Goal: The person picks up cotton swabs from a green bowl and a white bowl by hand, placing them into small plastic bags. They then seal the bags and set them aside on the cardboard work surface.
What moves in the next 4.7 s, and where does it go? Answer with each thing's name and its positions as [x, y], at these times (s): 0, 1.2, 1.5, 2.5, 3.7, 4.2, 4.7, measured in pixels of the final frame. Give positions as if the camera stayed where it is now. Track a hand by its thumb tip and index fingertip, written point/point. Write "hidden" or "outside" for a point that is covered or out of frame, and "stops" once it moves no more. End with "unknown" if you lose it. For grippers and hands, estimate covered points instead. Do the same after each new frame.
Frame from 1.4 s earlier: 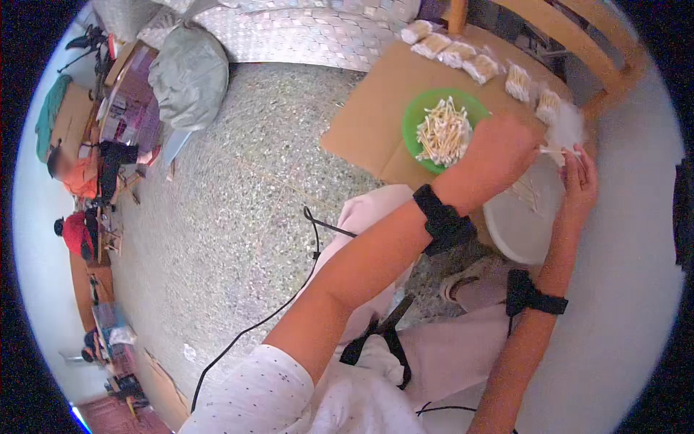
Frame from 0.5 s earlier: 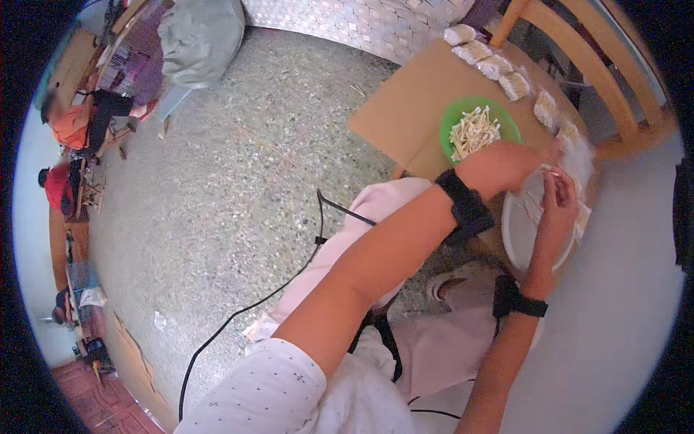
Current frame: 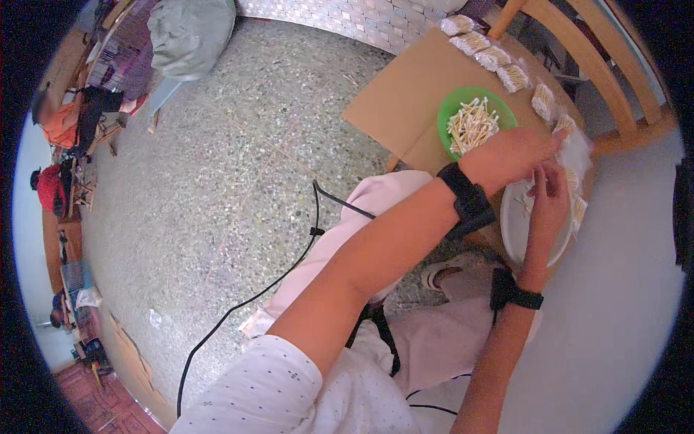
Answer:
cotton swab: hidden hidden hidden hidden [550, 176] [516, 153] hidden
left hand: [544, 161]/[567, 138] [554, 197]/[547, 186] [559, 207]/[544, 189] [576, 188]/[568, 176] [501, 165]/[516, 122] [505, 161]/[511, 138] [520, 142]/[517, 117]
right hand: [539, 170]/[544, 165] [544, 210]/[551, 204] [572, 204]/[572, 197] [566, 197]/[559, 195] [564, 186]/[570, 184] [517, 156]/[509, 160] [556, 178]/[543, 169]

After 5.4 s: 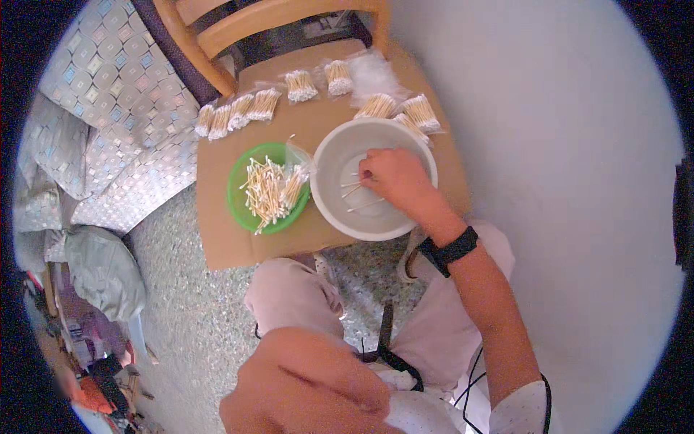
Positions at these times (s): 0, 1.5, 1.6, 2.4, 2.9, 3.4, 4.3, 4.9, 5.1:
cotton swab: hidden [362, 155] [361, 151] [363, 144] [361, 150] [362, 137] [352, 125] [344, 124] [331, 138]
left hand: outside [158, 311]/[151, 346] outside/[129, 369] outside [310, 155]/[306, 132] [359, 167]/[347, 158] [332, 137]/[331, 135] [330, 138]/[321, 130] [314, 162]/[290, 119]
right hand: [365, 182]/[368, 178] [373, 162]/[377, 156] [368, 155]/[375, 152] [372, 152]/[378, 145] [372, 155]/[375, 148] [365, 137]/[360, 133] [368, 130]/[364, 127] [369, 115]/[364, 103] [351, 126]/[354, 120]

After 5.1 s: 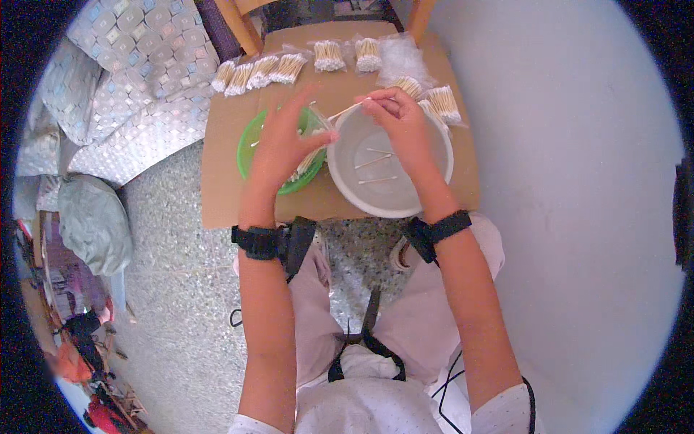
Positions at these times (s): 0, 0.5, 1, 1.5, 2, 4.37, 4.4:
open plastic bag of cotton swabs: [312, 152] [318, 134] hidden hidden hidden [318, 131] [317, 131]
cotton swab: [347, 110] [327, 129] hidden hidden hidden hidden hidden
cotton swab: [372, 162] [372, 162] [372, 162] [374, 172] [377, 115] hidden hidden
left hand: [327, 130]/[311, 84] [328, 153]/[323, 107] [349, 126]/[341, 97] [362, 131]/[363, 117] [369, 136]/[360, 124] [320, 142]/[310, 109] [321, 140]/[310, 107]
right hand: [369, 101]/[372, 96] [332, 136]/[334, 130] [384, 140]/[387, 134] [386, 160]/[387, 158] [377, 119]/[375, 111] [356, 108]/[348, 114] [369, 99]/[359, 105]

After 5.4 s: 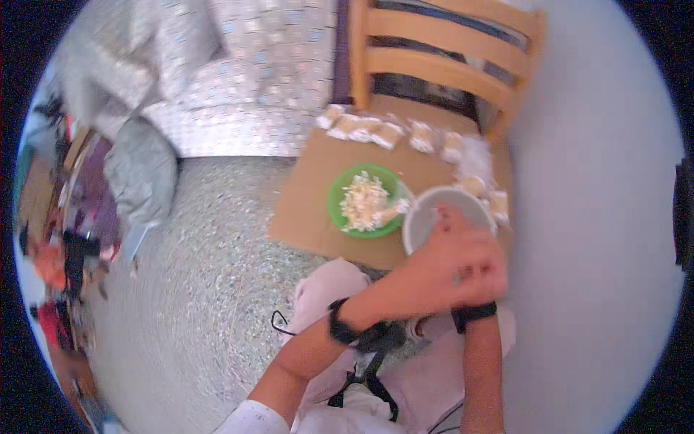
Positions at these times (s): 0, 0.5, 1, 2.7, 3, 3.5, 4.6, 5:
open plastic bag of cotton swabs: [391, 212] [391, 212] hidden [413, 211] stops
cotton swab: [475, 210] [482, 203] [463, 220] [427, 194] [415, 200] hidden hidden hidden
cotton swab: [439, 252] [439, 252] [439, 252] [439, 252] [439, 252] [439, 252] [446, 213] [444, 218]
left hand: [494, 287]/[491, 274] [468, 219]/[456, 215] [446, 208]/[439, 203] [405, 219]/[410, 197] [404, 221]/[406, 199] [413, 199]/[411, 165] [437, 221]/[427, 212] [435, 223]/[428, 212]
right hand: [435, 227]/[434, 216] [484, 207]/[486, 197] [466, 225]/[466, 226] [424, 200]/[425, 195] [413, 210]/[414, 206] [450, 240]/[453, 226] [451, 220]/[453, 215] [449, 223]/[451, 218]

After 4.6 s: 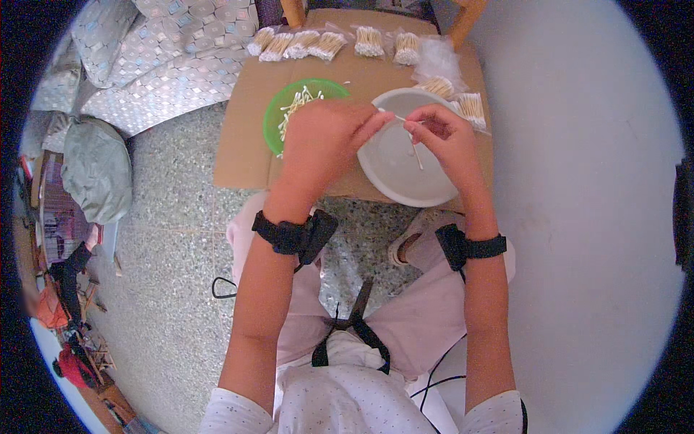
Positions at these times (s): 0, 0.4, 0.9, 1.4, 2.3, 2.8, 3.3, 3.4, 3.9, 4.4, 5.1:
cotton swab: [416, 155] [416, 155] [416, 155] [416, 155] [415, 147] [414, 143] [396, 113] [390, 109] [364, 109] [393, 94] hidden
left hand: [387, 128]/[374, 119] [384, 130]/[374, 120] [384, 134]/[374, 128] [365, 128]/[351, 104] [351, 136]/[339, 108] [373, 120]/[350, 101] [390, 132]/[380, 118] [386, 128]/[377, 118] [363, 118]/[348, 113] [350, 141]/[339, 97] [352, 139]/[340, 91]
right hand: [407, 127]/[409, 121] [405, 130]/[407, 124] [417, 110]/[414, 105] [416, 100]/[409, 99] [369, 132]/[367, 125] [408, 151]/[417, 145] [396, 107]/[389, 106] [391, 107]/[384, 108] [377, 108]/[370, 103] [381, 102]/[386, 92] [427, 98]/[426, 87]

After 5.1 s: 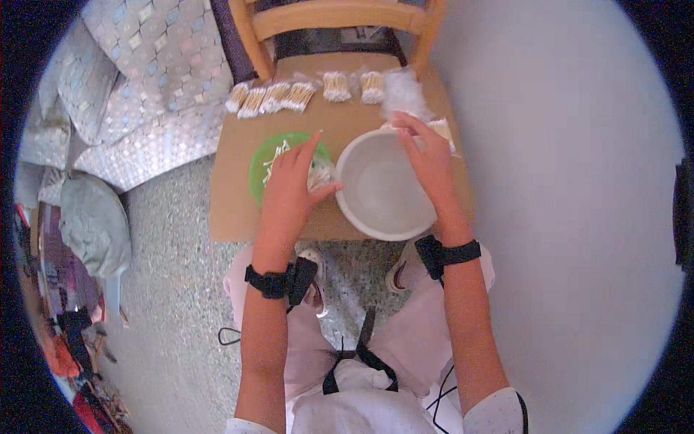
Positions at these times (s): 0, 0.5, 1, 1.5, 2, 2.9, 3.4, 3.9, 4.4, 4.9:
open plastic bag of cotton swabs: [321, 174] [316, 147] stops
small packet of cotton swabs: [441, 133] [439, 136] [448, 134] [457, 136] [429, 137] [408, 157] [421, 154] [418, 156] [423, 158] [432, 153]
left hand: [335, 185]/[318, 141] [386, 170]/[383, 146] [363, 138]/[360, 127] [346, 141]/[337, 126] [397, 136]/[392, 112] [410, 152]/[399, 149] [414, 169]/[406, 158] [414, 169]/[405, 160] [415, 162]/[408, 159] [423, 163]/[417, 160]
right hand: [399, 135]/[397, 123] [435, 158]/[439, 148] [446, 161]/[448, 141] [460, 144]/[470, 132] [427, 159]/[436, 131] [431, 148]/[432, 140] [428, 153]/[425, 158] [426, 161]/[425, 160] [431, 154]/[429, 157] [440, 150]/[437, 152]

